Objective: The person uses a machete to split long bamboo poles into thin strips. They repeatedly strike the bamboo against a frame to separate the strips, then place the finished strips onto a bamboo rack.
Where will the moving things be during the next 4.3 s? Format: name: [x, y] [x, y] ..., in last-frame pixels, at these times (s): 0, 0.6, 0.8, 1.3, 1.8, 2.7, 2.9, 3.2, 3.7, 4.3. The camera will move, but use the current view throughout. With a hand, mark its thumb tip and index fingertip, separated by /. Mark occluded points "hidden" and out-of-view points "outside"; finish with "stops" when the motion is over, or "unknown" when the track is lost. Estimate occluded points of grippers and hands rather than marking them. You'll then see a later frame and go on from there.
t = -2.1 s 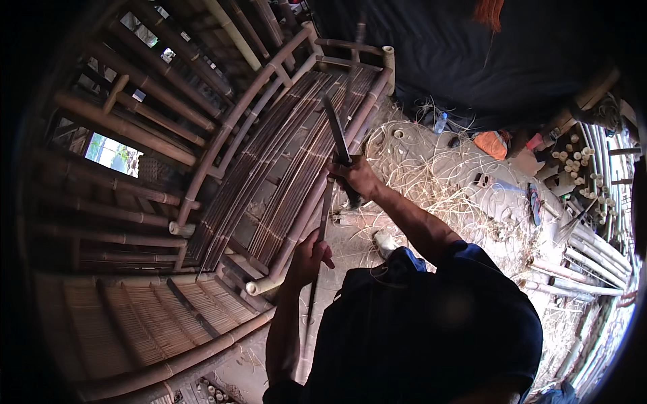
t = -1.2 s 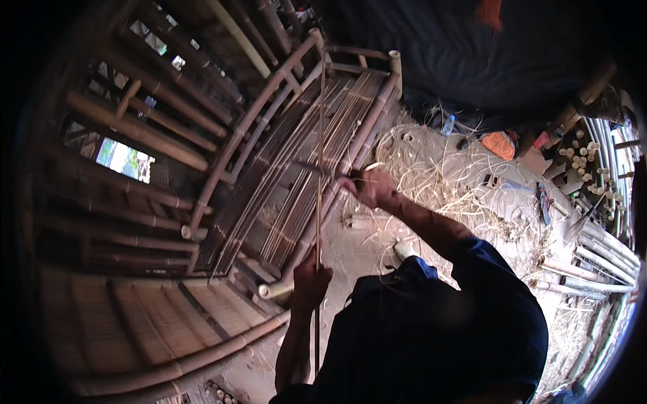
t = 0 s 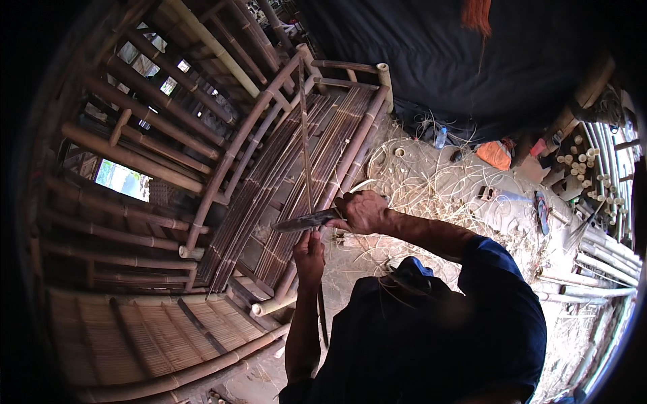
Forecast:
machete: [319, 218] [325, 155] [340, 135] [385, 142] [383, 157] [339, 207] [331, 197] [327, 190] [363, 149] [344, 149]
long thin bamboo strip: [310, 212] [307, 234] [323, 236] [334, 240] [337, 241] [322, 238] [316, 234] [312, 234] [338, 234] [318, 227]
left hand: [318, 233]/[321, 225] [309, 282]/[307, 271] [317, 294]/[315, 281] [324, 291]/[329, 286] [298, 316]/[308, 323] [330, 277]/[330, 263] [323, 280]/[321, 262] [321, 297]/[313, 273] [311, 303]/[306, 287] [318, 270]/[321, 263]
right hand: [330, 226]/[344, 208] [334, 166]/[358, 160] [348, 143]/[370, 145] [376, 160]/[384, 168] [371, 166]/[371, 178] [346, 214]/[362, 212] [341, 211]/[355, 208] [337, 198]/[352, 191] [351, 160]/[355, 169] [353, 157]/[369, 168]

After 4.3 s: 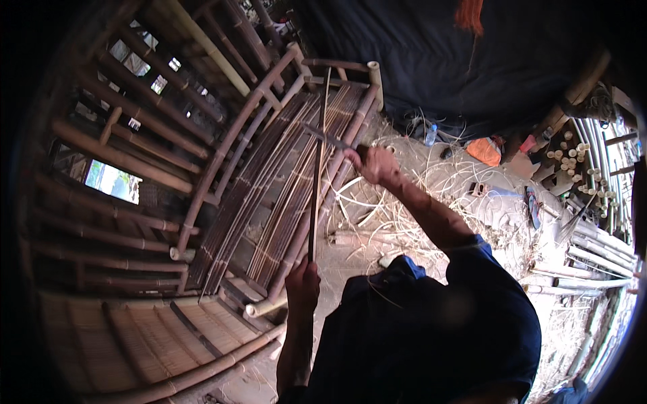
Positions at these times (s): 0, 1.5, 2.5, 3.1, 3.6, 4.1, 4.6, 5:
machete: [338, 143] [342, 127] [380, 124] [332, 167] [326, 176] [362, 117] [364, 203] [352, 142]
long thin bamboo strip: [313, 222] [329, 228] [343, 215] [323, 215] [314, 226] [331, 233] [322, 240] [323, 227]
left hand: [315, 266]/[317, 260] [323, 291]/[328, 290] [320, 326]/[315, 305] [320, 234]/[325, 223] [311, 273]/[314, 264] [307, 318]/[314, 311] [317, 280]/[323, 277] [301, 307]/[310, 314]
right hand: [347, 151]/[362, 162] [344, 135]/[365, 138] [379, 133]/[397, 132] [324, 179]/[327, 188] [340, 170]/[359, 171] [373, 129]/[392, 131] [352, 208]/[356, 216] [340, 162]/[340, 165]

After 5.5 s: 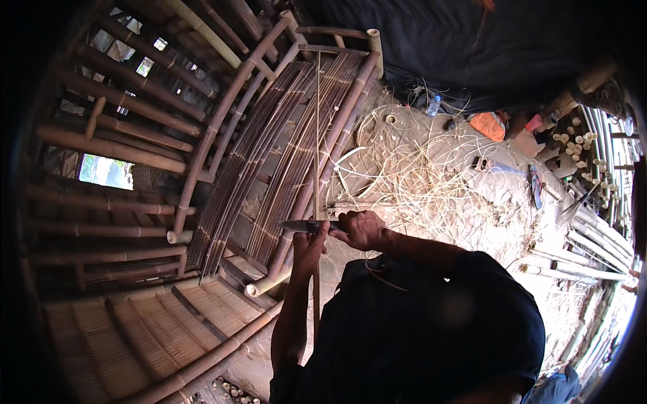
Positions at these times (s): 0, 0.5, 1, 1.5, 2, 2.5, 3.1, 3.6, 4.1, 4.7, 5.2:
machete: [317, 226] [409, 96] [313, 186] [329, 158] [337, 162] [341, 162] [337, 151] [317, 153] [278, 120] [260, 101] [289, 111]
long thin bamboo strip: [316, 212] [353, 207] [312, 204] [317, 221] [317, 220] [325, 210] [327, 204] [311, 200] [289, 177] [273, 173] [268, 156]
left hand: [326, 227]/[326, 231] [309, 326]/[306, 312] [315, 219]/[321, 217] [319, 262]/[321, 251] [315, 261]/[314, 252] [325, 249]/[326, 246] [325, 255]/[326, 253] [317, 254]/[317, 247] [291, 230]/[288, 224] [274, 222]/[279, 222] [266, 198]/[270, 198]
right hand: [333, 225]/[348, 216] [399, 88]/[405, 105] [324, 194]/[336, 188] [340, 155]/[361, 150] [350, 165]/[365, 163] [348, 175]/[365, 170] [346, 162]/[360, 151] [331, 164]/[338, 152] [284, 132]/[286, 117] [269, 107]/[270, 103] [288, 106]/[300, 101]

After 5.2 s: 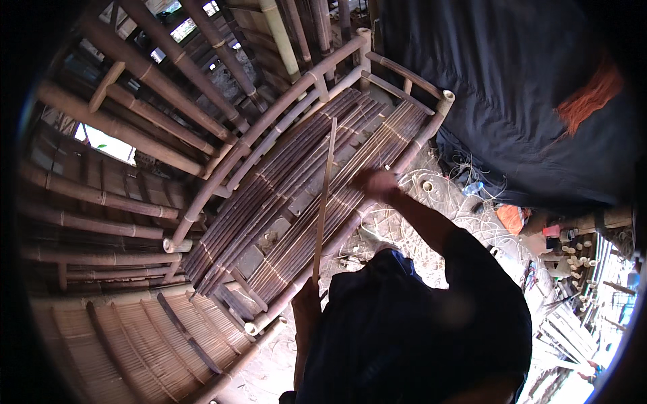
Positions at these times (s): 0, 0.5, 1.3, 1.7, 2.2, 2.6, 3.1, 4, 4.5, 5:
machete: [354, 180] [366, 164] [343, 154] [383, 145] [391, 174] [389, 179] [425, 216] [338, 169] [361, 159] [378, 172]
long thin bamboo strip: [320, 232] [306, 215] [276, 179] [300, 187] [284, 200] [306, 214] [298, 207] [312, 186] [325, 195] [328, 199]
left hand: [313, 286]/[313, 281] [230, 263]/[229, 260] [128, 232]/[131, 218] [152, 251]/[158, 238] [168, 267]/[172, 264] [192, 251]/[193, 252] [190, 253]/[188, 253] [248, 257]/[239, 246] [257, 286]/[240, 274] [267, 262]/[266, 258]
right hand: [357, 176]/[368, 171] [354, 173]/[365, 182] [331, 155]/[332, 161] [365, 151]/[365, 159] [387, 186]/[393, 184] [386, 191]/[393, 189] [423, 202]/[428, 211] [340, 159]/[336, 159] [364, 153]/[359, 153] [370, 176]/[372, 164]

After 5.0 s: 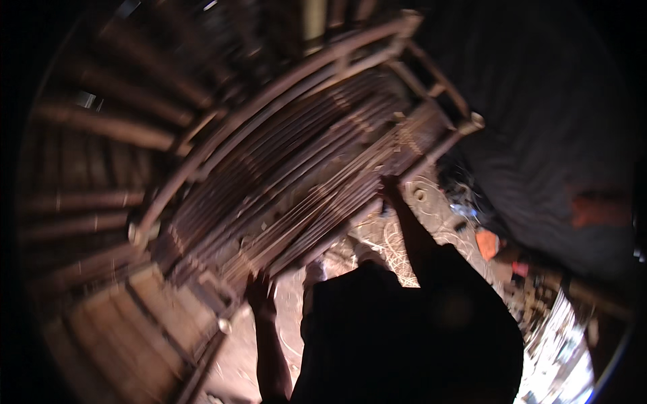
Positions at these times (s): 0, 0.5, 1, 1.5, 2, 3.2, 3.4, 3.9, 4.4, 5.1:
machete: [386, 187] [299, 231] [282, 229] [283, 229] [280, 228] [402, 238] [419, 175] [413, 123] [418, 280] [400, 335]
long thin bamboo strip: [329, 212] [293, 235] hidden hidden hidden hidden hidden hidden hidden hidden
long thin bamboo strip: hidden [307, 225] [307, 225] [307, 225] [307, 225] [307, 225] [307, 225] [307, 225] [295, 195] [305, 208]
left hand: [255, 282]/[251, 271] [254, 268]/[245, 268] [239, 259]/[227, 258] [249, 260]/[234, 255] [248, 260]/[231, 256] [271, 257]/[252, 240] [270, 260]/[255, 251] [297, 287]/[290, 287] [239, 219]/[227, 222] [293, 228]/[290, 227]
right hand: [376, 189]/[381, 176] [312, 234]/[307, 224] [290, 226]/[285, 219] [291, 224]/[290, 221] [288, 228]/[287, 224] [390, 246]/[403, 232] [415, 186]/[420, 166] [409, 131]/[412, 115] [421, 292]/[426, 282] [396, 338]/[401, 344]

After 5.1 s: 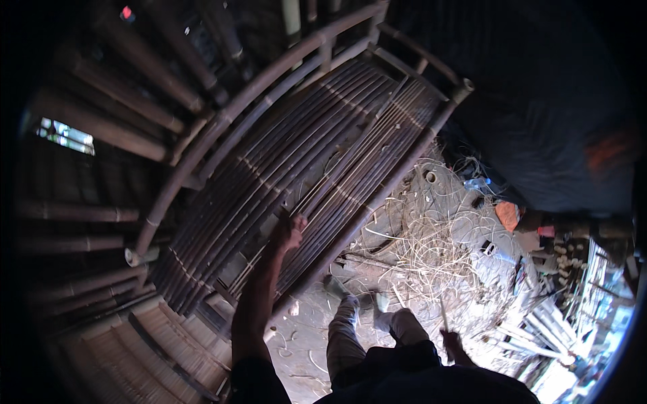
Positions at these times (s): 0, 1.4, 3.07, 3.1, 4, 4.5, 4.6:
machete: [445, 325] [508, 216] [551, 178] [553, 179] [556, 218] [581, 200] [580, 200]
long thin bamboo strip: [313, 197] [453, 297] [458, 306] [460, 306] [487, 339] [457, 304] [445, 309]
left hand: [303, 222]/[300, 222] outside outside outside [452, 400]/[444, 380] outside outside
right hand: [441, 329]/[448, 334] [522, 219]/[517, 225] [544, 194]/[548, 198] [549, 194]/[555, 195] [553, 244]/[534, 239] [580, 208]/[565, 216] [575, 215]/[560, 223]

